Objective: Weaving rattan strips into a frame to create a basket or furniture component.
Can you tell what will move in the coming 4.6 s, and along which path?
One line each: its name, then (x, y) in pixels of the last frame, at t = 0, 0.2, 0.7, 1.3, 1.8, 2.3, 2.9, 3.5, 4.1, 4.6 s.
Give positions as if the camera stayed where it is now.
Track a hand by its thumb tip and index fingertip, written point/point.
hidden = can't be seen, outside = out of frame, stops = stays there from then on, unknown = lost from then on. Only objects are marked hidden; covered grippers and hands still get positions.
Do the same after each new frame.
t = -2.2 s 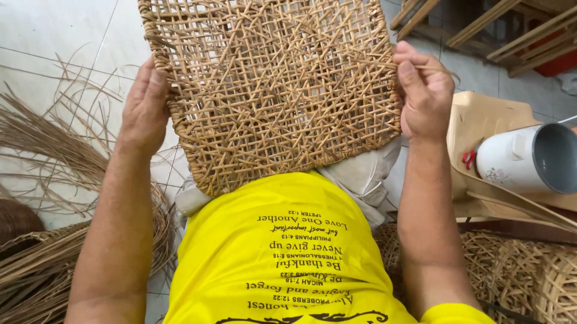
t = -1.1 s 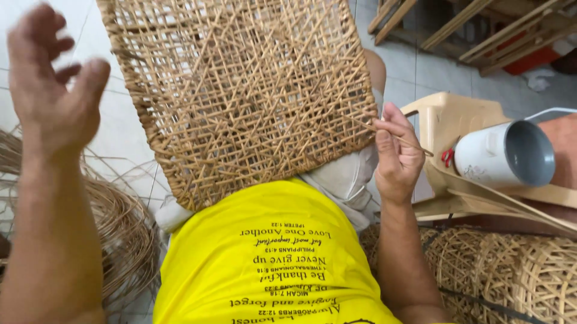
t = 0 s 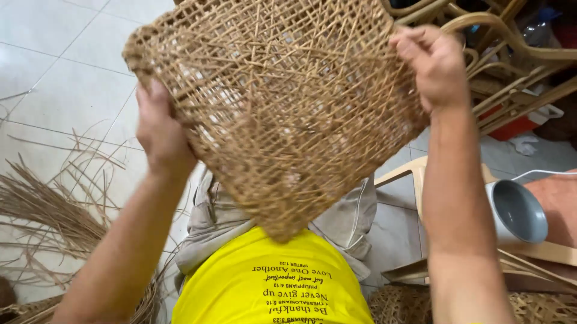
square woven rattan panel: (279, 95) (299, 64) (277, 115) (283, 111) (287, 85) (266, 93) (267, 94) (262, 100) (271, 98) (268, 97)
thin rattan strip: (451, 32) outside outside (426, 56) (440, 110) (452, 46) (411, 127) (406, 168) (399, 173) (392, 177)
left hand: (158, 84)/(170, 79) (208, 135)/(185, 115) (183, 226)/(199, 208) (186, 78)/(193, 81) (177, 89)/(188, 95) (234, 157)/(212, 147) (219, 156)/(204, 139) (221, 161)/(207, 139) (223, 166)/(176, 130) (227, 168)/(188, 131)
right hand: (398, 40)/(393, 45) outside (316, 14)/(320, 24) (392, 149)/(379, 147) (413, 108)/(406, 109) (378, 46)/(377, 46) (371, 116)/(361, 109) (360, 142)/(353, 138) (353, 148)/(346, 144) (348, 151)/(343, 146)

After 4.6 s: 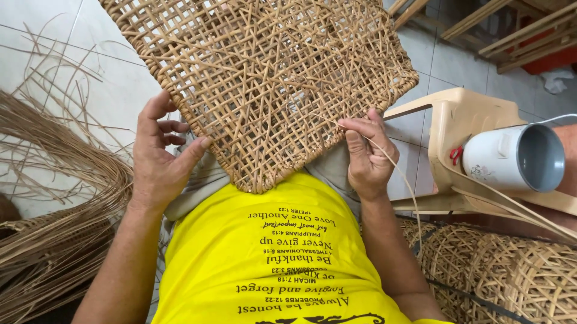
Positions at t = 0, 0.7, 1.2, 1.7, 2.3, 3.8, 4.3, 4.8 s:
square woven rattan panel: (261, 56) (273, 44) (272, 42) (268, 51) (271, 48) (266, 53) (269, 55) (273, 56)
thin rattan strip: (393, 162) (400, 160) (401, 166) (391, 172) (393, 173) (391, 175) (394, 179) (394, 181)
left hand: (210, 138)/(163, 91) (226, 120)/(217, 108) (265, 110)/(257, 93) (258, 114)/(250, 104) (252, 113)/(250, 113) (252, 114)/(250, 115) (254, 112)/(251, 113) (268, 107)/(262, 107)
right hand: (348, 129)/(343, 122) (356, 124)/(353, 117) (357, 126)/(352, 118) (344, 132)/(340, 125) stops

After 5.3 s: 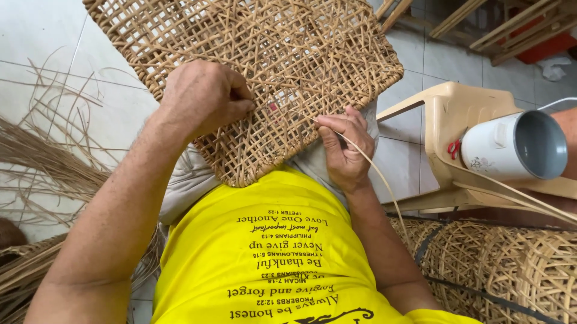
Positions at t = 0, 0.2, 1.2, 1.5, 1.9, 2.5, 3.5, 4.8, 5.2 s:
left hand: (245, 104)/(245, 102) (249, 106)/(247, 100) (251, 106)/(246, 100) (247, 105)/(244, 99) (246, 104)/(240, 98) (245, 101)/(237, 97) (256, 127)/(253, 118) (230, 141)/(226, 136) (242, 128)/(240, 123)

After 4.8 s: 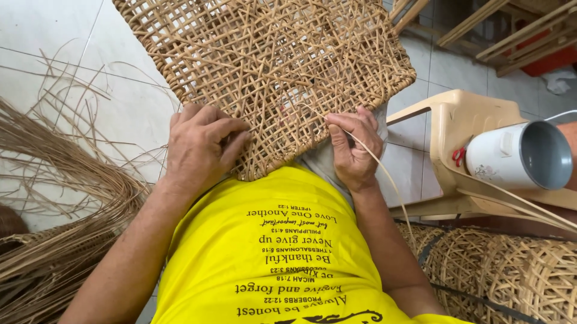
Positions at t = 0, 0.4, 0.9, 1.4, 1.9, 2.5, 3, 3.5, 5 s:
left hand: (247, 135)/(243, 130) (259, 122)/(257, 118) (260, 122)/(258, 117) (261, 124)/(259, 118) (262, 126)/(260, 121) (269, 122)/(269, 115) (266, 120)/(271, 115) (208, 102)/(211, 91) (250, 112)/(245, 115)

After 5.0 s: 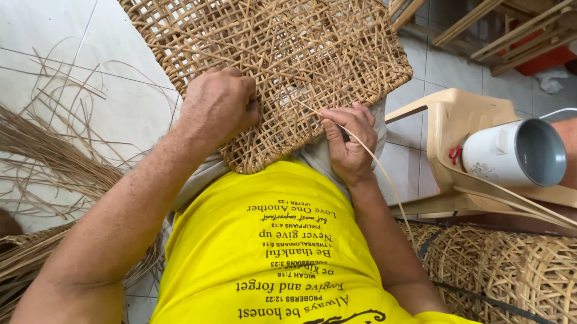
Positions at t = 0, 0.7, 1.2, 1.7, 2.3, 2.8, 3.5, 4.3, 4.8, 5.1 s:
left hand: (249, 106)/(244, 109) (249, 100)/(245, 101) (266, 98)/(256, 90) (261, 99)/(252, 101) (208, 104)/(208, 97) (226, 127)/(224, 120) (236, 111)/(231, 112) (221, 130)/(220, 124) (205, 141)/(204, 133) (198, 144)/(196, 137)

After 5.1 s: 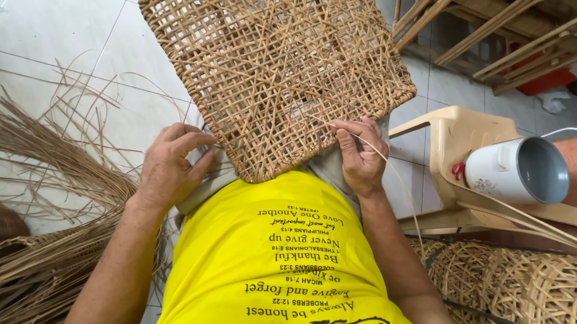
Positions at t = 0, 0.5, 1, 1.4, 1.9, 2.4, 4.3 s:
thin rattan strip: (393, 167) (385, 183) (387, 182) (394, 193) (405, 236) (434, 185) (364, 211)
left hand: (215, 149)/(214, 143) (265, 176)/(271, 161) (281, 209)/(292, 199) (286, 212)/(288, 206) (280, 228)/(279, 226) (234, 174)/(236, 155) (269, 187)/(271, 190)
right hand: (340, 129)/(336, 123) (324, 162)/(314, 156) (326, 171)/(312, 167) (325, 183)/(311, 180) (321, 218)/(310, 209) (373, 147)/(362, 137) (532, 166)/(527, 141)

